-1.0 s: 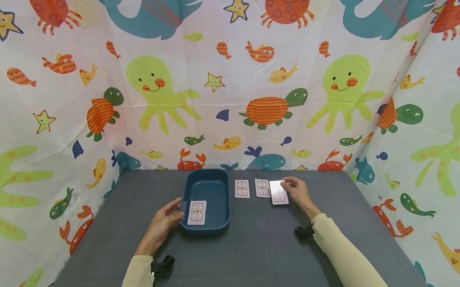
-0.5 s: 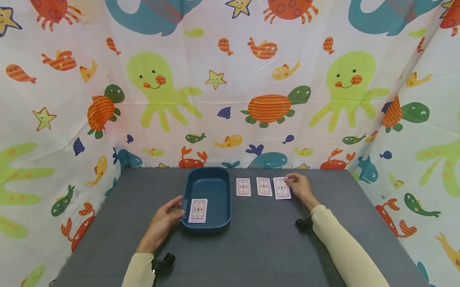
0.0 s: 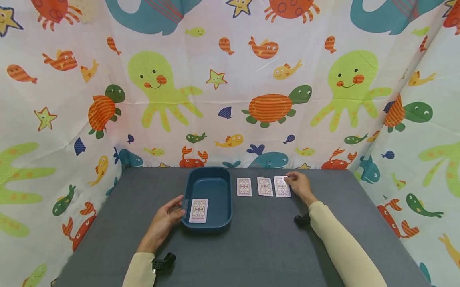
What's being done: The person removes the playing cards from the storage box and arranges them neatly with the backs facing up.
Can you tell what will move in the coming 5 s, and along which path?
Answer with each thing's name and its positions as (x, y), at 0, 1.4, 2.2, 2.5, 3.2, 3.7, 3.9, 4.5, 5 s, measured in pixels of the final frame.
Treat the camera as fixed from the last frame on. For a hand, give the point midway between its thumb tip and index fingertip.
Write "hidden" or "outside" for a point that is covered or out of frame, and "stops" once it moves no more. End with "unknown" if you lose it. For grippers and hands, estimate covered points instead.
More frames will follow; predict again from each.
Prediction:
right hand: (287, 177) (285, 174) (277, 183) (269, 187) (248, 188) (231, 190) (224, 191) (206, 189) (201, 188)

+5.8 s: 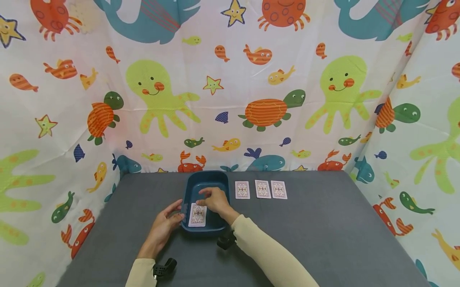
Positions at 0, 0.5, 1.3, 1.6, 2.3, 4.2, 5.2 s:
pink-backed playing card: (198, 214) (198, 214) (197, 214) (197, 212) (198, 205) (236, 200) (270, 197)
right hand: (200, 197) (203, 202) (205, 206) (205, 201) (204, 192) (241, 186) (275, 184)

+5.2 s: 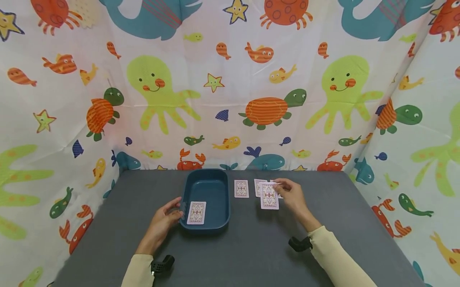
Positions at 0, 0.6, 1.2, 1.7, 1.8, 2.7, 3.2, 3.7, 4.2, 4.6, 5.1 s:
pink-backed playing card: (270, 196) (283, 194) (289, 191) (293, 190) stops
right hand: (275, 183) (288, 181) (295, 180) (298, 179) (299, 179) (301, 181) (300, 181) (300, 179) (301, 177) (298, 176) (289, 179)

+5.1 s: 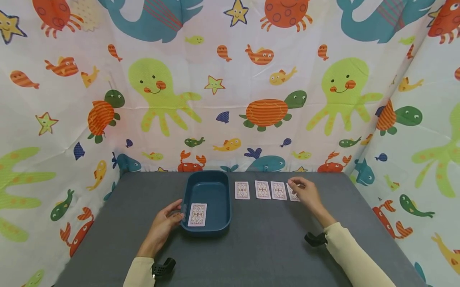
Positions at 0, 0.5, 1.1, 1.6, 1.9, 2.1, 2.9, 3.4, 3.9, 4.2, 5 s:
right hand: (290, 180) (275, 181) (252, 186) (233, 193) (224, 195) (218, 195) (204, 196) (202, 200) (203, 205) (204, 207) (205, 201)

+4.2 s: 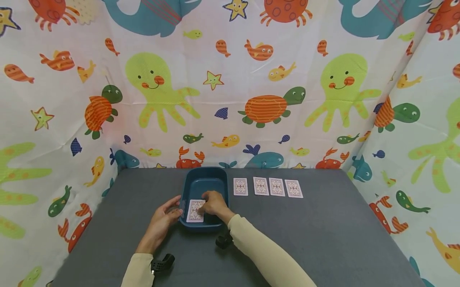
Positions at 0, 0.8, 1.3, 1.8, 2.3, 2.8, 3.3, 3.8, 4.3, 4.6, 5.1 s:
pink-backed playing card: (195, 210) (195, 207) (194, 204) (194, 198) (196, 193) (206, 195) (214, 199) (229, 201) (239, 202) (242, 203) (242, 204)
right hand: (203, 204) (203, 197) (203, 191) (203, 186) (205, 181) (215, 182) (222, 185) (237, 188) (247, 190) (249, 190) (249, 193)

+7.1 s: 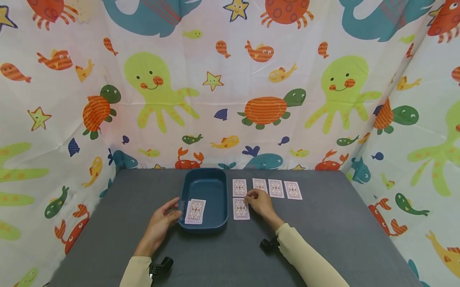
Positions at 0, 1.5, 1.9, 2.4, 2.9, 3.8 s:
right hand: (248, 196) (223, 188) (212, 191) (204, 192) (200, 195) (199, 199)

